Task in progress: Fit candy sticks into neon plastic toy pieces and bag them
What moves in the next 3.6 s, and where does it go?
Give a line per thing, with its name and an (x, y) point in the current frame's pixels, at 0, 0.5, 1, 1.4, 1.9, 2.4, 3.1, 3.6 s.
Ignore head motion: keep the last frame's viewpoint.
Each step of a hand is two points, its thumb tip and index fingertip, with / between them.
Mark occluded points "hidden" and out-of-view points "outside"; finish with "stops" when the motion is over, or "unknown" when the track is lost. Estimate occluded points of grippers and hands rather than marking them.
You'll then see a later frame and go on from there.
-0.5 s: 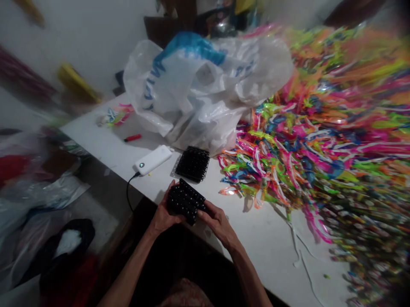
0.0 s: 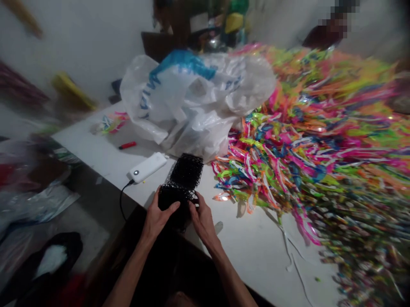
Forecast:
stack of black plastic grids: (175, 205) (177, 199) (176, 199) (175, 196) stops
single black perforated plastic grid: hidden hidden hidden hidden (230, 212) (226, 229) (222, 221) (221, 223)
orange plastic toy piece: hidden hidden hidden hidden hidden (277, 223) (240, 197) (210, 200)
left hand: (177, 200)/(163, 184) (179, 191)/(173, 186) (177, 187)/(169, 179) (187, 183)/(178, 174) (229, 207)/(224, 199) (214, 245)/(228, 241) (224, 235)/(213, 197) (219, 230)/(214, 201)
right hand: (192, 202)/(194, 192) (191, 204)/(192, 192) (203, 215)/(202, 206) (266, 225)/(261, 216) (282, 209)/(278, 213) (261, 230)/(258, 232) (225, 206)/(223, 204) (223, 208)/(219, 200)

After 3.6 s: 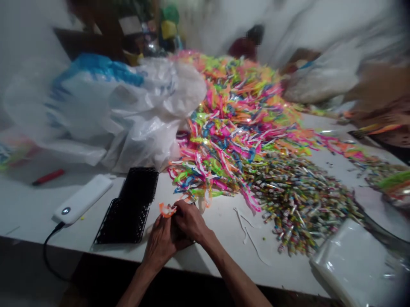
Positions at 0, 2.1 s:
orange plastic toy piece: (167, 210) (158, 217)
left hand: (183, 236)/(172, 209) (172, 217)/(174, 209)
right hand: (181, 213)/(176, 207) (187, 219)/(179, 214)

